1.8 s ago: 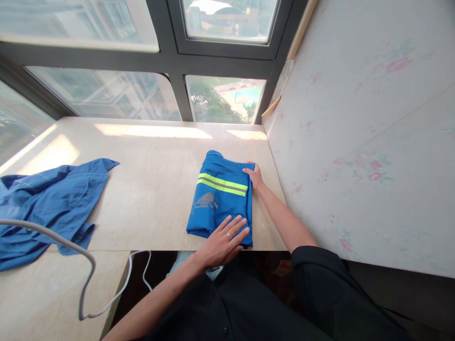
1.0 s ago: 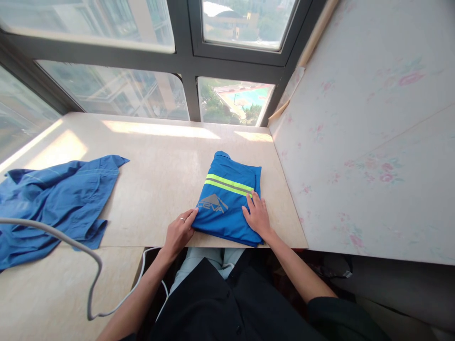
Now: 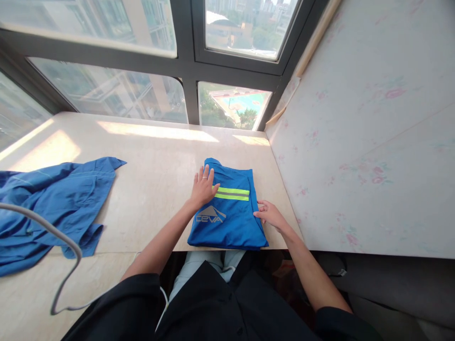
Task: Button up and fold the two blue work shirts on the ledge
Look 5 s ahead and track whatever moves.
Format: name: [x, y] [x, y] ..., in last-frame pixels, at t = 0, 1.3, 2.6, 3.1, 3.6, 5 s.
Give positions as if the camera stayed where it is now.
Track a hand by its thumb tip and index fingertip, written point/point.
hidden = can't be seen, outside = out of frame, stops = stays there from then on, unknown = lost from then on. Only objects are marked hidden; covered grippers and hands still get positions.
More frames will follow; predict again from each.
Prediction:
bright blue CEVA work shirt: [227, 206] [225, 206] [225, 210] [255, 198] [263, 196] [280, 213]
violet-blue button-up work shirt: [54, 206] [54, 206] [54, 206] [54, 206] [54, 206] [59, 216]
left hand: [218, 184]/[212, 169] [221, 177]/[217, 166] [203, 227]/[194, 214] [238, 223]/[232, 206] [252, 222]/[243, 205] [150, 211]/[161, 211]
right hand: [253, 213]/[255, 202] [230, 183]/[235, 173] [228, 206]/[228, 191] [260, 208]/[258, 196] [272, 199]/[267, 191] [133, 201]/[138, 204]

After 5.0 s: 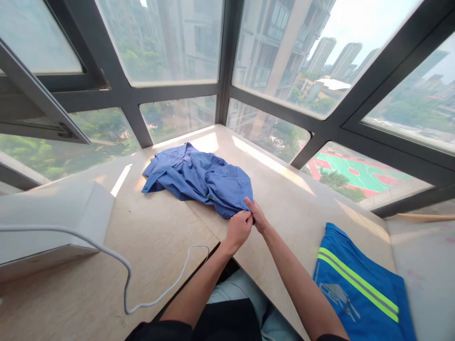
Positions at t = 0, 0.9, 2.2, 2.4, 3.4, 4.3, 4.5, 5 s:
violet-blue button-up work shirt: [199, 178] [289, 248] [290, 259] [290, 260] [299, 248] [284, 236] [286, 235] [294, 238]
left hand: [251, 215]/[255, 221] [234, 206]/[230, 196] [270, 198]/[273, 187] [270, 195]/[272, 192] [250, 179]/[248, 177] [265, 205]/[258, 196] [254, 222]/[247, 204] [242, 214]/[235, 221]
right hand: [246, 200]/[241, 203] [406, 269]/[403, 264] [373, 237]/[360, 229] [377, 242]/[364, 235] [362, 227]/[371, 226] [337, 243]/[339, 232] [354, 279]/[355, 259] [370, 280]/[362, 277]

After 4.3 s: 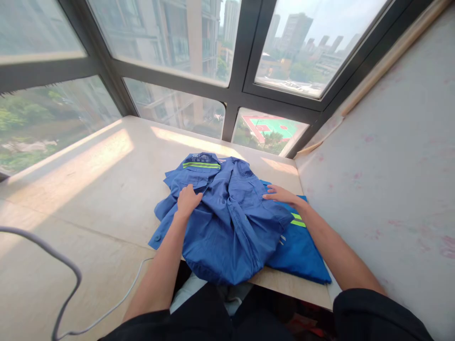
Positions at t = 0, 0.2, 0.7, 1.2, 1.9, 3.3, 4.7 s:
violet-blue button-up work shirt: [225, 212] [223, 213] [222, 215] [222, 220] [219, 219] [211, 221] [211, 216]
left hand: [200, 193]/[192, 186] [189, 216]/[176, 202] [162, 220]/[158, 230] [189, 219]/[173, 228] [213, 267]/[214, 270] [220, 254]/[212, 261] [227, 242]/[220, 244]
right hand: [262, 197]/[265, 187] [277, 218]/[278, 202] [281, 216]/[279, 215] [273, 193]/[282, 203] [274, 256]/[264, 236] [240, 241]/[240, 231] [234, 237]/[233, 227]

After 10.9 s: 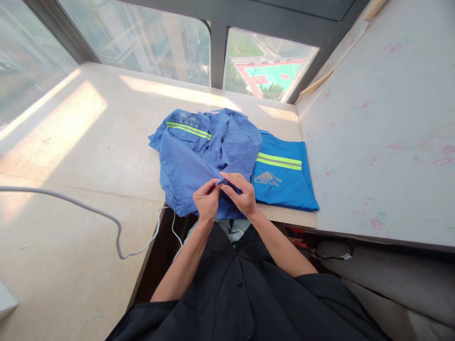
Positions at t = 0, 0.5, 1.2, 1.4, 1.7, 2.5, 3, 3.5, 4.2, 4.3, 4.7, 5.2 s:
left hand: [223, 183]/[221, 182] [222, 186]/[218, 187] [230, 188]/[229, 186] [231, 188]/[232, 184] [231, 189]/[234, 185] [227, 197]/[237, 191] [236, 197]/[227, 197] [234, 191]/[232, 196] [235, 193]/[235, 198] [236, 193]/[235, 198] [230, 200]/[226, 206] [198, 211]/[191, 206]
right hand: [224, 187]/[219, 176] [225, 188]/[220, 183] [232, 185]/[226, 183] [235, 184]/[229, 183] [239, 184]/[231, 182] [238, 188]/[235, 185] [243, 190]/[239, 190] [240, 189]/[240, 190] [242, 188]/[242, 189] [242, 187]/[243, 190] [232, 195]/[233, 192] [251, 191]/[251, 179]

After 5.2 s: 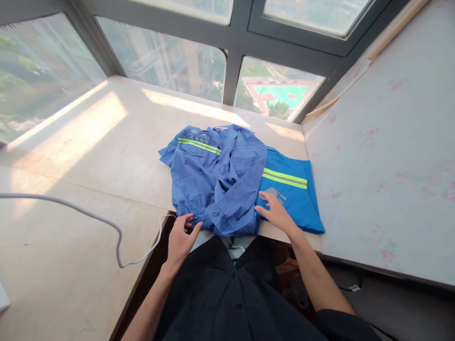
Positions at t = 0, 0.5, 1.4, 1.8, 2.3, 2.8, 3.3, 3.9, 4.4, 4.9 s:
violet-blue button-up work shirt: [217, 178] [216, 181] [210, 188] [211, 187] [214, 186] [213, 184] [211, 182] [213, 182] [211, 181] [209, 180]
left hand: [202, 222]/[194, 216] [193, 211]/[198, 207] [170, 216]/[174, 202] [209, 177]/[204, 174] [204, 156]/[204, 159] [208, 145]/[209, 144] [210, 169]/[201, 167] [214, 168]/[213, 172] [218, 190]/[213, 184] [215, 193]/[216, 188]
right hand: [256, 207]/[256, 194] [252, 224]/[247, 223] [263, 238]/[267, 238] [239, 174]/[244, 172] [249, 158]/[248, 155] [235, 155]/[231, 147] [224, 189]/[219, 180] [227, 181]/[230, 184] [228, 181]/[229, 185] [222, 191]/[225, 195]

